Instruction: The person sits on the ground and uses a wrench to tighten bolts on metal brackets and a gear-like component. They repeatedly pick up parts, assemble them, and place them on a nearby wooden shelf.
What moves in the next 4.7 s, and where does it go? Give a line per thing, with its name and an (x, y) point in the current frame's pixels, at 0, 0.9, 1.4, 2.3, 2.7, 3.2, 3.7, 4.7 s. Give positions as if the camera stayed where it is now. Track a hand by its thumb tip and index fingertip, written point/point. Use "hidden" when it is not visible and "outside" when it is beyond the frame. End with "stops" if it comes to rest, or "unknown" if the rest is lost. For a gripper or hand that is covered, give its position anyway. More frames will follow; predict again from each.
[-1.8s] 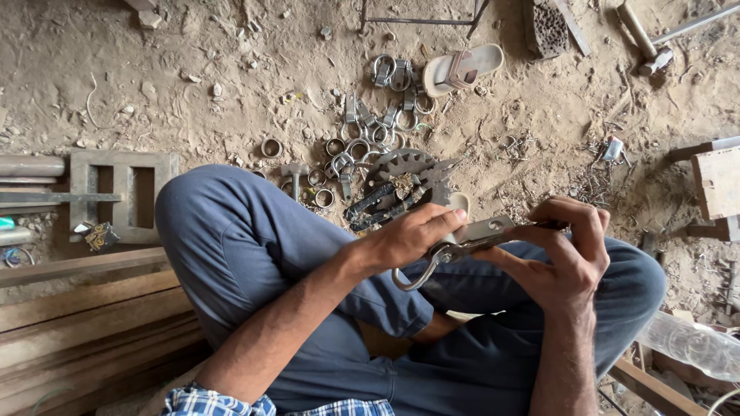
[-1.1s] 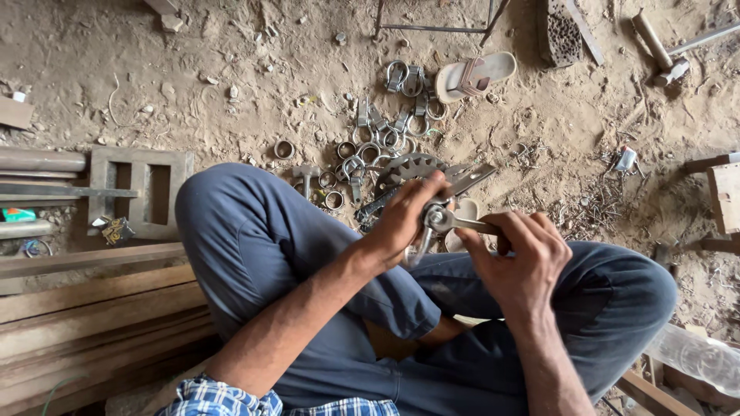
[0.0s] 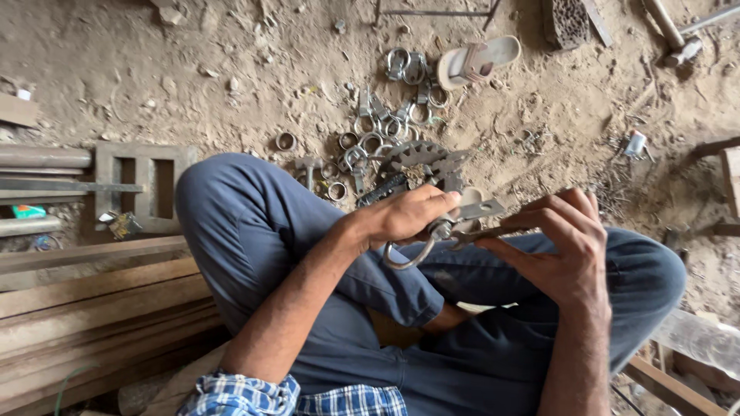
open-ended wrench: (509, 229) (515, 230) (505, 231) (481, 217) (632, 183) (554, 195) (562, 206) (549, 202)
metal bracket with bolted hook: (441, 228) (447, 241) (441, 235) (425, 212) (469, 178) (498, 200) (496, 221) (488, 212)
left hand: (458, 197)/(446, 228) (469, 212)/(463, 233) (463, 203)/(453, 235) (433, 170)/(441, 198) (484, 195)/(478, 168) (487, 201)/(501, 182) (501, 248)/(508, 205) (478, 189)/(485, 202)
right hand: (481, 241)/(510, 221) (492, 247)/(518, 223) (472, 250)/(503, 227) (458, 228)/(491, 212) (603, 194)/(584, 193) (506, 215)/(515, 190) (525, 202)/(518, 200) (512, 193)/(520, 179)

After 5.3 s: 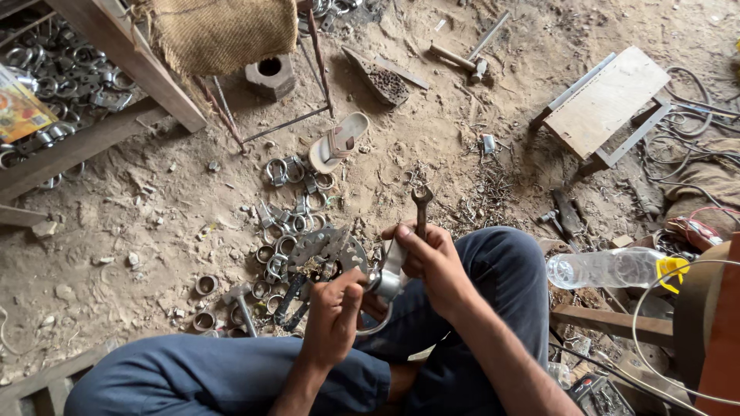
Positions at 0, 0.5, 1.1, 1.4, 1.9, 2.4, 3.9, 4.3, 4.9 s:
open-ended wrench: (422, 222) (413, 234) (405, 268) (409, 265) (407, 231) (400, 238) (400, 227) (367, 255) (384, 270)
metal bracket with bolted hook: (387, 282) (398, 288) (373, 281) (370, 281) (381, 292) (377, 290) (334, 264) (317, 260) (341, 264)
left hand: (355, 287)/(377, 293) (384, 297)/(382, 293) (355, 266)/(366, 267) (348, 264)/(361, 278) (365, 288)/(370, 293) (366, 278)/(370, 276) (352, 264)/(333, 251) (329, 259)/(309, 240) (345, 262)/(327, 242)
right hand: (403, 229)/(385, 236) (398, 235)/(388, 244) (376, 256)/(376, 245) (376, 258)/(375, 250) (393, 238)/(381, 247) (382, 244)/(371, 251) (400, 242)/(390, 211) (374, 263)/(368, 254) (372, 268)/(371, 256)

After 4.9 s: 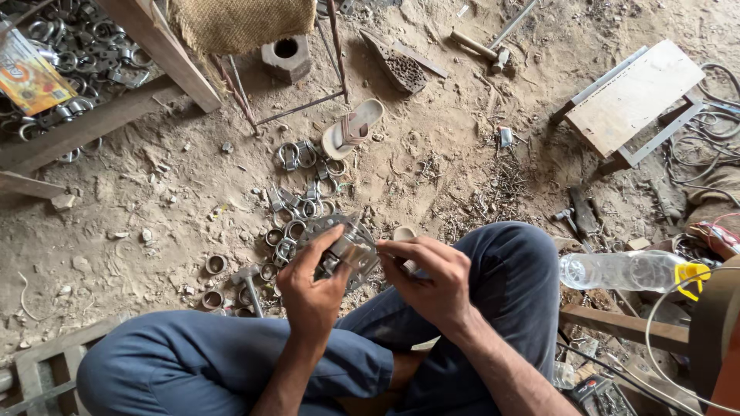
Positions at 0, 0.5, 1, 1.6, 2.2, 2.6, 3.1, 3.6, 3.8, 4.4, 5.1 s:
open-ended wrench: (395, 258) (409, 243) (399, 248) (362, 265) (418, 232) (421, 221) (417, 238) (397, 246) (383, 251) (325, 289) (426, 217)
metal bracket with bolted hook: (350, 250) (345, 246) (352, 246) (328, 233) (384, 252) (344, 237) (373, 255) (355, 247) (347, 239) (308, 238) (319, 237)
left hand: (354, 248)/(337, 227) (362, 252)/(349, 247) (364, 251)/(351, 238) (332, 237)/(341, 239) (386, 270)/(381, 262) (350, 240)/(355, 244) (384, 266)/(378, 236) (369, 254)/(358, 229) (351, 245)/(351, 235) (289, 233)/(312, 231) (331, 236)/(317, 221)
right hand: (383, 255)/(383, 242) (422, 231)/(419, 223) (410, 237)/(407, 229) (362, 275)/(361, 262) (403, 237)/(406, 233) (434, 206)/(429, 211) (441, 218)/(437, 228) (412, 238)/(406, 238) (396, 252)/(394, 254) (353, 319)/(339, 312) (436, 214)/(431, 208)

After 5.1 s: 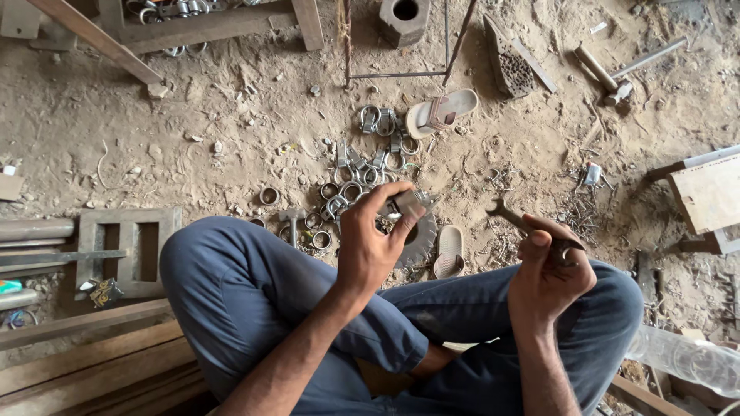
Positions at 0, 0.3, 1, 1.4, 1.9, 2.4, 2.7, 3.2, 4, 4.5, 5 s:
open-ended wrench: (526, 226) (522, 227) (486, 240) (505, 247) (490, 238) (504, 245) (501, 246) (482, 232) (506, 217) (453, 244) (470, 255)
metal bracket with bolted hook: (409, 207) (412, 201) (425, 215) (426, 236) (438, 257) (450, 285) (451, 280) (435, 245) (418, 216) (404, 208) (444, 233)
left hand: (422, 211)/(413, 191) (431, 214)/(419, 203) (434, 226)/(433, 227) (418, 217)/(417, 239) (433, 237)/(439, 261) (453, 267)/(442, 284) (453, 262)/(458, 281) (421, 227)/(438, 239) (419, 215)/(422, 212) (407, 205)/(400, 194) (442, 240)/(436, 224)
right hand: (542, 228)/(533, 220) (545, 226)/(520, 225) (496, 248)/(464, 242) (542, 217)/(528, 229) (531, 218)/(513, 226) (530, 216)/(516, 209) (530, 216)/(521, 227) (517, 212)/(505, 236) (537, 245)/(548, 233) (465, 265)/(473, 257) (493, 267)/(502, 244)

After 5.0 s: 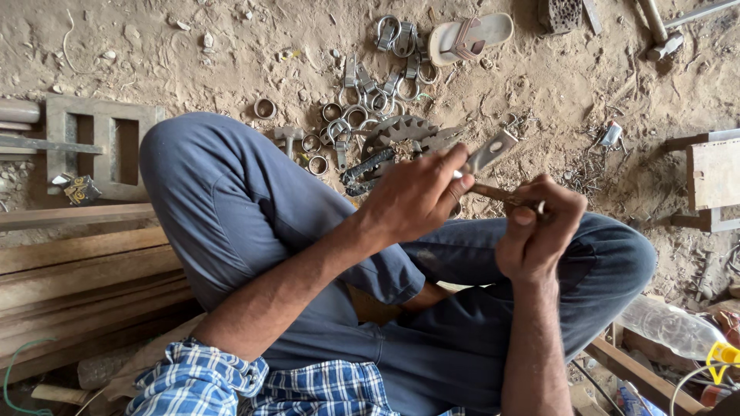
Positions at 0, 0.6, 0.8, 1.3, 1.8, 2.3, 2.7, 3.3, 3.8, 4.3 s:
open-ended wrench: (499, 195) (543, 191) (542, 193) (517, 186) (486, 167) (504, 176) (511, 183) (515, 176) (551, 184) (527, 186)
metal bracket with bolted hook: (469, 169) (493, 198) (504, 221) (479, 185) (437, 143) (460, 172) (451, 179) (460, 174) (447, 153) (464, 158)
left hand: (468, 176)/(461, 158) (489, 209)/(484, 197) (497, 240)/(494, 216) (463, 180)/(484, 182) (415, 137)/(443, 134) (459, 180)/(460, 154) (451, 177)/(457, 169) (471, 183)/(455, 191) (453, 152)/(450, 155) (470, 163)/(472, 152)
right hand: (525, 212)/(537, 189) (593, 170)/(568, 157) (568, 158)/(541, 153) (560, 160)/(538, 178) (524, 165)/(516, 203) (535, 164)/(530, 208) (551, 163)/(540, 199) (563, 164)/(540, 205) (558, 162)/(554, 183) (488, 170)/(488, 161)

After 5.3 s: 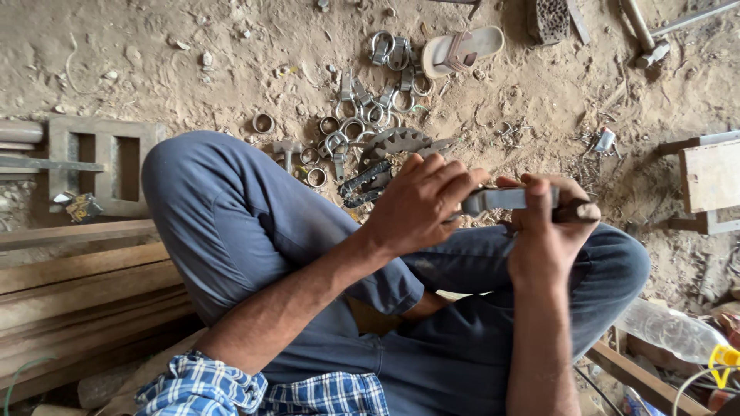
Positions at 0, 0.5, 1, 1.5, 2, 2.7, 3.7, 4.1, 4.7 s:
open-ended wrench: (572, 213) (532, 202) (465, 228) (525, 222) (535, 197) (560, 201) (467, 263) (465, 261) (478, 251)
metal bracket with bolted hook: (480, 201) (468, 196) (450, 199) (461, 209) (481, 190) (477, 193) (380, 114) (380, 115) (392, 122)
left hand: (462, 213)/(485, 168) (454, 214)/(475, 169) (446, 207)/(457, 170) (451, 220)/(458, 191) (474, 208)/(477, 150) (466, 218)/(450, 187) (402, 134)/(399, 148) (402, 134)/(399, 146) (414, 145)/(407, 148)
right hand: (537, 183)/(532, 186) (495, 186)/(499, 172) (443, 215)/(454, 190) (510, 191)/(489, 186) (537, 171)/(503, 180) (538, 174)/(520, 163) (478, 264)/(455, 153) (492, 258)/(443, 156) (527, 239)/(454, 152)

